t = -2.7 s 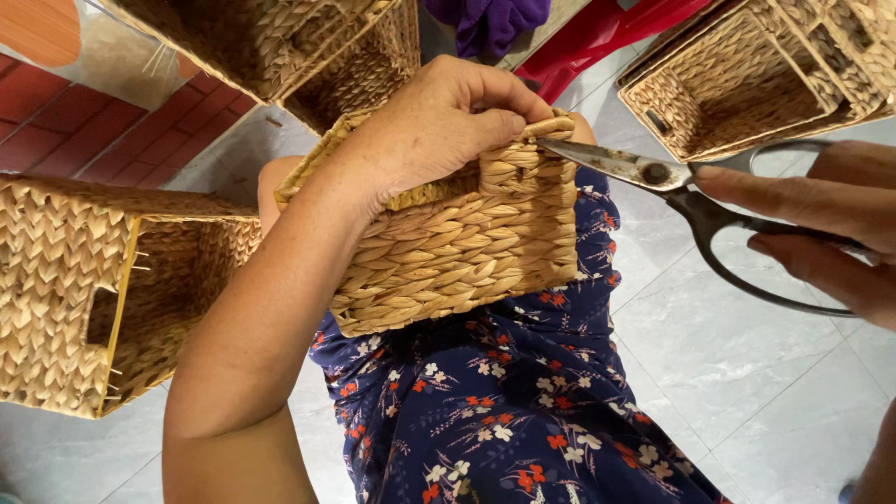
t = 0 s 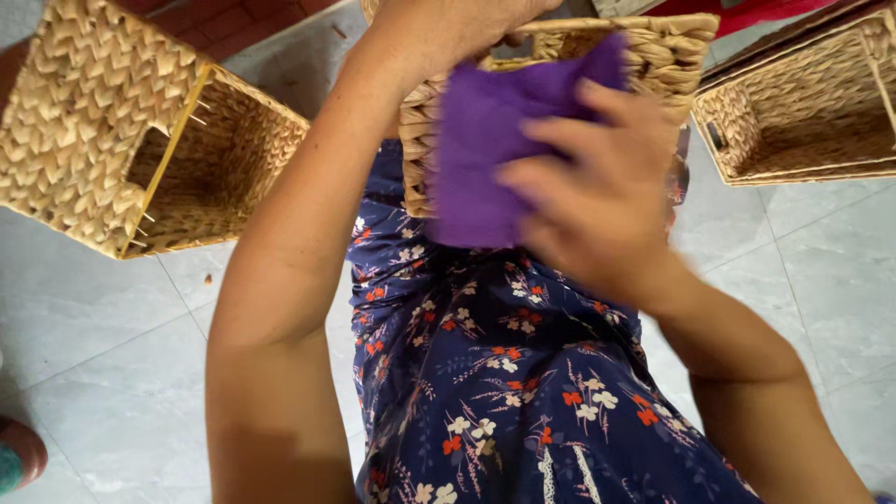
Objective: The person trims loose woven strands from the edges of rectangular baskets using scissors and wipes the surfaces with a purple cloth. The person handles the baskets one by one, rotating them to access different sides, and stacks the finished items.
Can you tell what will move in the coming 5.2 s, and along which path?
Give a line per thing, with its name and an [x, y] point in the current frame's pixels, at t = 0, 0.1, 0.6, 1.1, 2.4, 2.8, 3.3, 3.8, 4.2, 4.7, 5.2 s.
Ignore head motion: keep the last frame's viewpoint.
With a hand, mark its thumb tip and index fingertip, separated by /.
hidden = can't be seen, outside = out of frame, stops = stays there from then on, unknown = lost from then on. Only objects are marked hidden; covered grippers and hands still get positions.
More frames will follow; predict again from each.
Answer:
rectangular woven basket: [553, 119] [552, 112] [538, 107] [500, 120] [553, 117] [544, 118] [535, 127] [540, 126] [549, 115] [533, 118] [527, 106]
purple cloth: [507, 147] [495, 159] [592, 161] [745, 154] [416, 163] [526, 155] [761, 129] [721, 107] [423, 196] [585, 182] [700, 151]
left hand: [549, 1]/[529, 1] outside/[525, 5] outside [664, 9]/[614, 23] [368, 40]/[387, 70] [368, 52]/[362, 78] [358, 43]/[357, 75] [362, 36]/[371, 59] [355, 22]/[372, 51] [344, 20]/[360, 50] outside
right hand: [528, 203]/[514, 175] [472, 237]/[445, 182] [601, 197]/[582, 167] [755, 148]/[761, 116] [414, 218]/[368, 166] [534, 172]/[505, 142] [742, 124]/[786, 84] [724, 140]/[736, 89] [402, 240]/[369, 211] [593, 212]/[584, 189] [717, 151]/[734, 115]

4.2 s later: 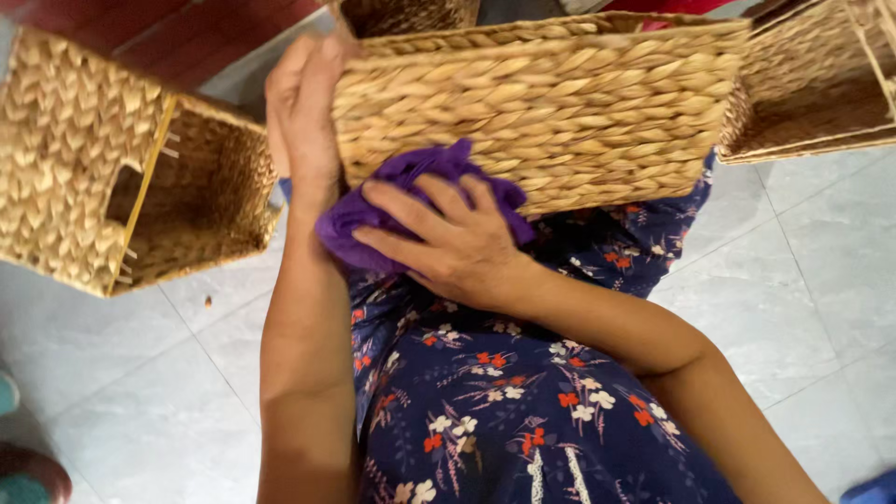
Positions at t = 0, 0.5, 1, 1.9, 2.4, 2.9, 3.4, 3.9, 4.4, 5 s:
rectangular woven basket: [532, 115] [517, 119] [510, 108] [569, 113] [509, 135] [504, 140] [513, 128] [526, 122] [524, 138] [606, 99]
purple cloth: [413, 207] [574, 179] [688, 136] [736, 159] [665, 147] [514, 176] [663, 86] [665, 94] [507, 76] [663, 62]
left hand: [330, 43]/[350, 69] [319, 42]/[339, 70] outside outside/[426, 38] [375, 40]/[380, 88] [378, 42]/[375, 92] [372, 33]/[379, 83] [367, 57]/[397, 63] [376, 91]/[395, 60] [276, 97]/[293, 60]
right hand: [396, 253]/[360, 227] [588, 207]/[575, 186] [709, 134]/[723, 96] [759, 148]/[748, 107] [635, 173]/[664, 119] [520, 193]/[503, 164] [672, 134]/[676, 71] [666, 98]/[682, 48] [525, 89]/[484, 16] [761, 124]/[783, 62]

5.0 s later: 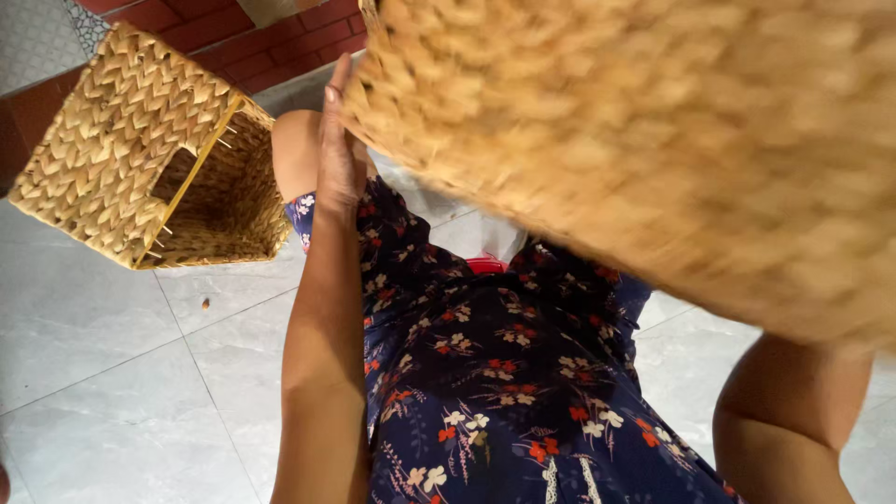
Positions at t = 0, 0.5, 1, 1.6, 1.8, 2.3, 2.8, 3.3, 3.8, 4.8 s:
rectangular woven basket: [630, 140] [556, 169] [540, 151] [550, 161] [545, 163] [544, 162] [546, 166] [549, 150] [556, 151] [551, 166]
purple cloth: [677, 120] [753, 128] [646, 144] [542, 131] [639, 138] [457, 195] [563, 200] [650, 149] [460, 90] hidden
left hand: [334, 100]/[350, 72] [379, 107]/[422, 110] [388, 90]/[432, 81] [391, 80]/[432, 77] [386, 79]/[430, 83] [394, 91]/[432, 101] [395, 88]/[431, 99] [387, 77]/[436, 79] [388, 88]/[418, 82] [383, 101]/[417, 95]
right hand: [760, 178]/[780, 129] [746, 124]/[729, 110] [673, 168]/[717, 95] [541, 165]/[540, 122] [644, 156]/[650, 115] [466, 238]/[449, 187] [558, 229]/[556, 197] [667, 177]/[676, 119] [489, 125]/[465, 78] [719, 105]/[721, 86]

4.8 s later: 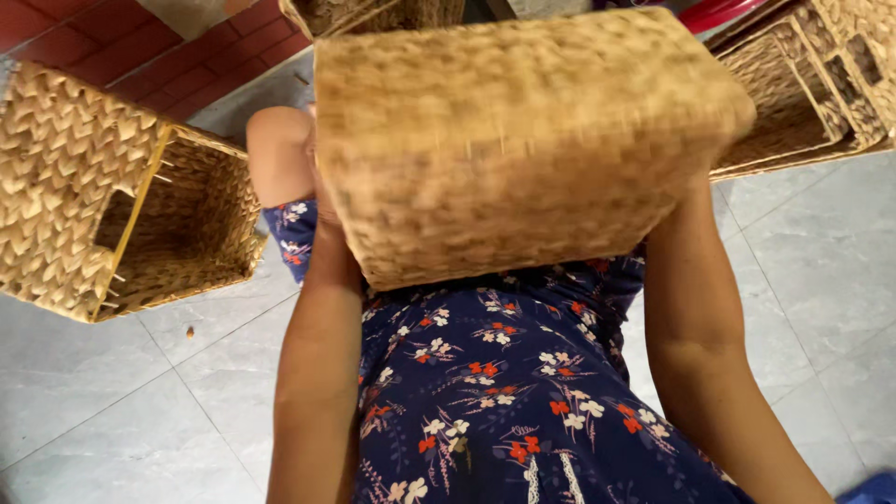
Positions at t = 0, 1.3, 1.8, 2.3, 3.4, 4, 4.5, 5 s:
rectangular woven basket: [518, 147] [512, 143] [513, 155] [523, 152] [505, 156] [513, 154] [507, 149] [483, 134]
purple cloth: hidden [750, 103] [750, 162] [435, 189] [536, 171] [421, 194] [510, 169] [533, 153]
left hand: [330, 109]/[366, 96] [342, 121]/[293, 35] [376, 174]/[319, 109] [373, 166]/[320, 110] [368, 154]/[320, 104] [369, 160]/[322, 103] [366, 160]/[323, 95] [370, 202]/[338, 155]
right hand: [684, 53]/[684, 32] [768, 112]/[789, 84] [772, 162]/[804, 132] [420, 231]/[401, 189] [533, 194]/[539, 171] [417, 215]/[421, 190] [513, 190]/[521, 162] [533, 187]/[534, 153]

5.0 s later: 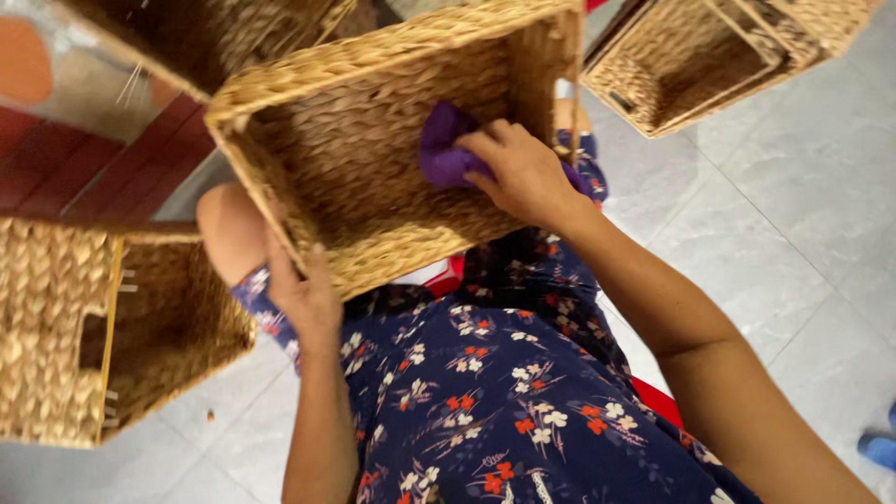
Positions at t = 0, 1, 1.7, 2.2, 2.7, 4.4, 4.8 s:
rectangular woven basket: [406, 147] hidden hidden [426, 160] [421, 162] [463, 150] [454, 161]
purple cloth: [459, 151] [567, 164] [411, 221] [446, 170] [443, 175] [426, 198] [377, 233]
right hand: [469, 183]/[460, 152] [596, 169]/[596, 147] [408, 230]/[403, 208] [463, 177]/[464, 165] [447, 202]/[443, 177] [444, 216]/[429, 192] [389, 242]/[375, 207]

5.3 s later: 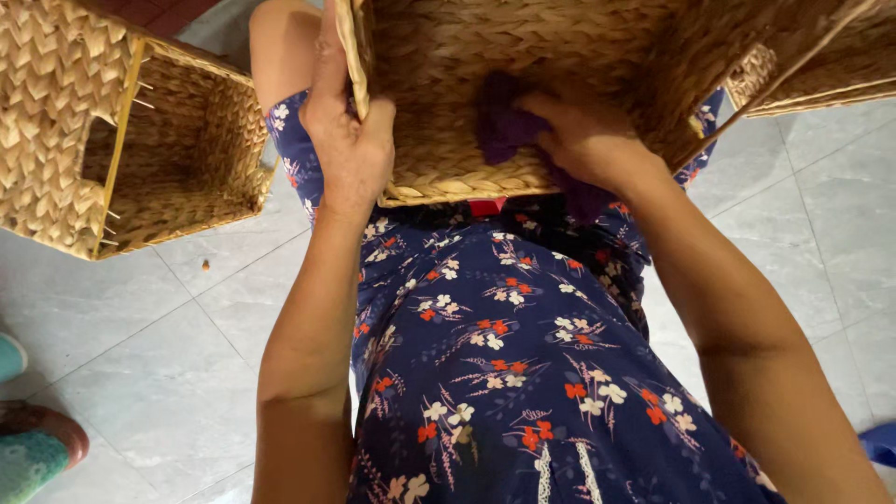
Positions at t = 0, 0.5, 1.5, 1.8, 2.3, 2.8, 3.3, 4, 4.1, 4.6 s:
rectangular woven basket: [553, 77] [562, 89] [558, 77] [554, 62] [554, 43] [563, 25] [559, 26] [546, 23] [549, 21] [528, 36]
purple cloth: [521, 129] [605, 153] [607, 145] [624, 82] [616, 70] outside [600, 2] [532, 31] [481, 47] outside
left hand: [372, 101]/[337, 15] [372, 97]/[343, 9] [383, 95]/[333, 8] [395, 153]/[371, 86] [402, 111]/[391, 104] [403, 73]/[390, 67] [406, 65]/[391, 56] [395, 58]/[387, 57] [393, 59]/[386, 57] [380, 92]/[366, 61]
right hand: [540, 139]/[521, 103] [614, 135]/[622, 130] [617, 135]/[605, 130] [660, 79]/[635, 56] [600, 96]/[596, 86] [464, 35]/outside [632, 26]/outside [530, 99]/[525, 53] [501, 116]/[484, 72] outside

